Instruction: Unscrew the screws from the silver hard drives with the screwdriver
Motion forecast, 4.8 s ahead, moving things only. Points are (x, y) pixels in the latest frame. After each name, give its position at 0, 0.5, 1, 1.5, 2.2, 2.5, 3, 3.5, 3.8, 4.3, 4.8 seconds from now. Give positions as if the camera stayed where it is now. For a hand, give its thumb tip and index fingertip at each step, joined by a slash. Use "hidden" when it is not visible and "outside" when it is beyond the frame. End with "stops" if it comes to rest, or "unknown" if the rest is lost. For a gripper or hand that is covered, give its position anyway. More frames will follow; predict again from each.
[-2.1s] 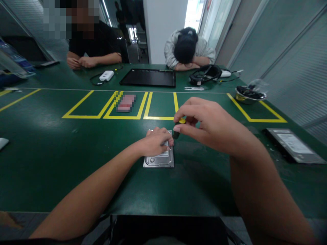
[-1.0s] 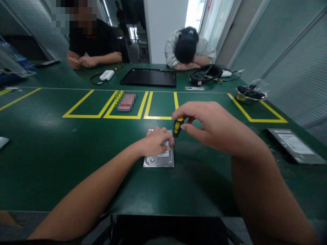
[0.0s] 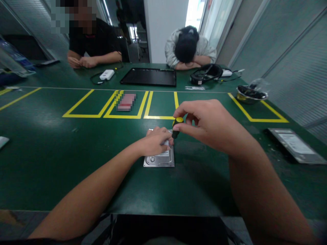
right hand: (178, 125)/(177, 120) (178, 124)/(172, 123) (180, 124)/(174, 123) (179, 125)/(173, 125) (179, 124)/(174, 126) (181, 122)/(171, 122) (181, 122)/(172, 120) (182, 124)/(172, 127) (181, 123)/(172, 120) (185, 124)/(171, 122) (179, 124)/(175, 123)

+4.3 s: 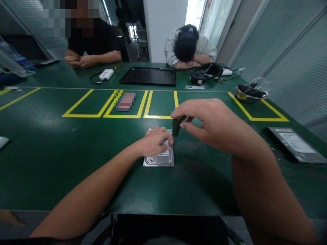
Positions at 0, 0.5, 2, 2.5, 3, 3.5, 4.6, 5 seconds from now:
right hand: (186, 123)/(172, 121) (180, 123)/(175, 122) (180, 124)/(172, 122) (186, 121)/(174, 120) (181, 124)/(175, 119) (178, 127)/(174, 124) (183, 121)/(174, 117) (182, 120)/(176, 119)

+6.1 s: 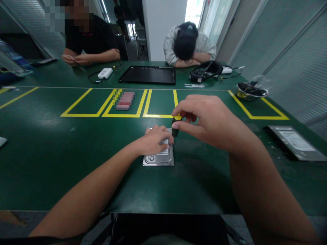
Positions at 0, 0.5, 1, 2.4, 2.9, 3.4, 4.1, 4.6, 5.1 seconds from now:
black and yellow screwdriver: (176, 127) (177, 126) (177, 125) (176, 127) (177, 125) (182, 123) (206, 113) (202, 131) (203, 134)
silver hard drive: (159, 147) (159, 147) (159, 147) (159, 146) (159, 146) (160, 146) (165, 145) stops
left hand: (168, 146)/(171, 144) (168, 145)/(171, 144) (168, 146)/(170, 144) (158, 142)/(154, 131) (148, 157)/(150, 125) (148, 156)/(152, 126) (155, 157)/(155, 126) (156, 156)/(155, 125) (156, 149)/(155, 126)
right hand: (179, 121)/(175, 119) (176, 120)/(180, 117) (174, 119)/(181, 115) (168, 118)/(179, 119) (172, 124)/(177, 121) (179, 118)/(185, 115) (201, 112)/(212, 110) (202, 135)/(208, 134) (200, 138)/(207, 137)

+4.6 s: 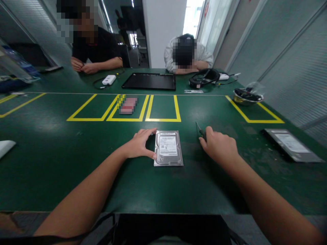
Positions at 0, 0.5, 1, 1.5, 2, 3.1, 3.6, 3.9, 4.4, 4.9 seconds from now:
black and yellow screwdriver: (202, 134) (203, 136) (204, 137) (205, 140) (213, 134) stops
left hand: (160, 158)/(158, 128) (159, 151)/(158, 130) stops
right hand: (202, 137)/(208, 136) (201, 141)/(207, 140) (204, 143)/(208, 141) (209, 146)/(211, 141) (261, 147)/(257, 147) (270, 152)/(264, 146) unknown

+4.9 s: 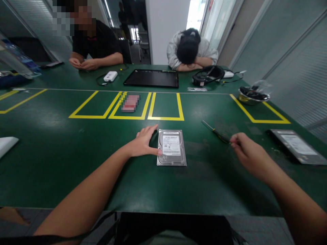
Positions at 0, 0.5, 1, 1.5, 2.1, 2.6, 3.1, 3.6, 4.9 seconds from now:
small screw: hidden hidden (169, 146) (170, 145) (168, 143) (168, 141) (166, 139) (163, 140) (158, 161)
left hand: (162, 153)/(160, 124) (167, 145)/(162, 143) (171, 149)/(168, 148) (168, 148)/(169, 149) (165, 144)/(166, 144) (165, 143)/(168, 141) (165, 140)/(165, 140) (162, 140)/(163, 140) (156, 161)/(158, 163)
right hand: (233, 145)/(233, 144) (174, 140)/(176, 139) (168, 145)/(173, 145) (169, 146)/(174, 145) (171, 145)/(173, 145) (171, 146)/(174, 146) (173, 149)/(173, 148) (176, 150)/(175, 151) (176, 154)/(173, 156)

